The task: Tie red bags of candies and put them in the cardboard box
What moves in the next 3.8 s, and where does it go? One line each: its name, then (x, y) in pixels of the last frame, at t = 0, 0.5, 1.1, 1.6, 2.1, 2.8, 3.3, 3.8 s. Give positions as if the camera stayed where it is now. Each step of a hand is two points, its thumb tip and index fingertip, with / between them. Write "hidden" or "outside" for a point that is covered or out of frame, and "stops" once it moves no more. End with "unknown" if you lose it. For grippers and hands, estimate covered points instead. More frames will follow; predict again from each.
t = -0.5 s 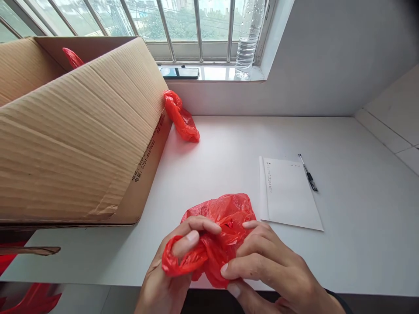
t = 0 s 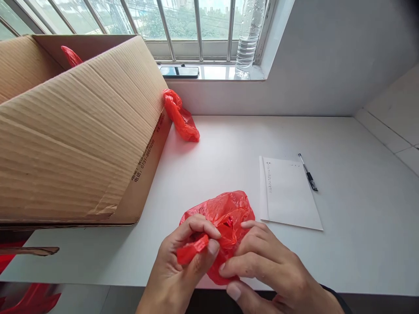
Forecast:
red plastic bag of candies: (217, 229) (217, 243) (218, 246) (228, 251) (222, 249) (212, 232) (220, 200) (224, 208)
left hand: (223, 243)/(219, 245) (218, 259)/(235, 250) (204, 258)/(216, 246) (185, 290)/(183, 232) (152, 268)/(176, 248) (195, 232)/(202, 222) (215, 219)/(205, 194) (188, 129)/(181, 120)
right hand: (233, 279)/(226, 277) (240, 242)/(221, 234) (238, 231)/(231, 233) (258, 230)/(253, 223) (257, 211)/(257, 216) (253, 198)/(247, 190) (279, 197)/(272, 199) (248, 225)/(240, 217)

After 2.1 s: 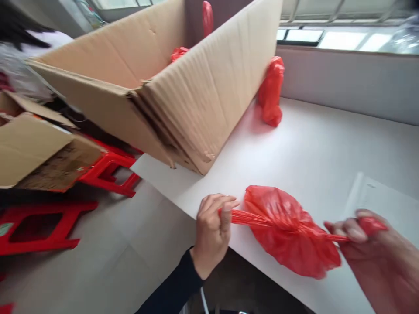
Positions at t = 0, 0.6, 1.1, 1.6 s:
red plastic bag of candies: (289, 230) (277, 210) (298, 186) (303, 196)
left hand: (229, 206)/(245, 204) (262, 201)/(277, 196) (296, 200)/(287, 172) (291, 96)/(283, 85)
right hand: (366, 220)/(357, 225) (371, 204)/(356, 192) (412, 223)/(388, 219) (335, 226)/(317, 213)

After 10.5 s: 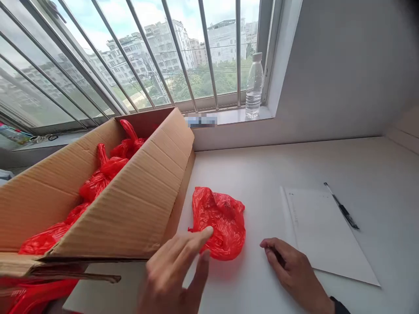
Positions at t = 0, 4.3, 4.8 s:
red plastic bag of candies: (218, 222) (242, 248) (241, 253)
left hand: (188, 236)/(186, 218) (208, 245)/(221, 241) (207, 244)/(219, 237)
right hand: (269, 249)/(263, 248) (236, 241)/(243, 246) unknown

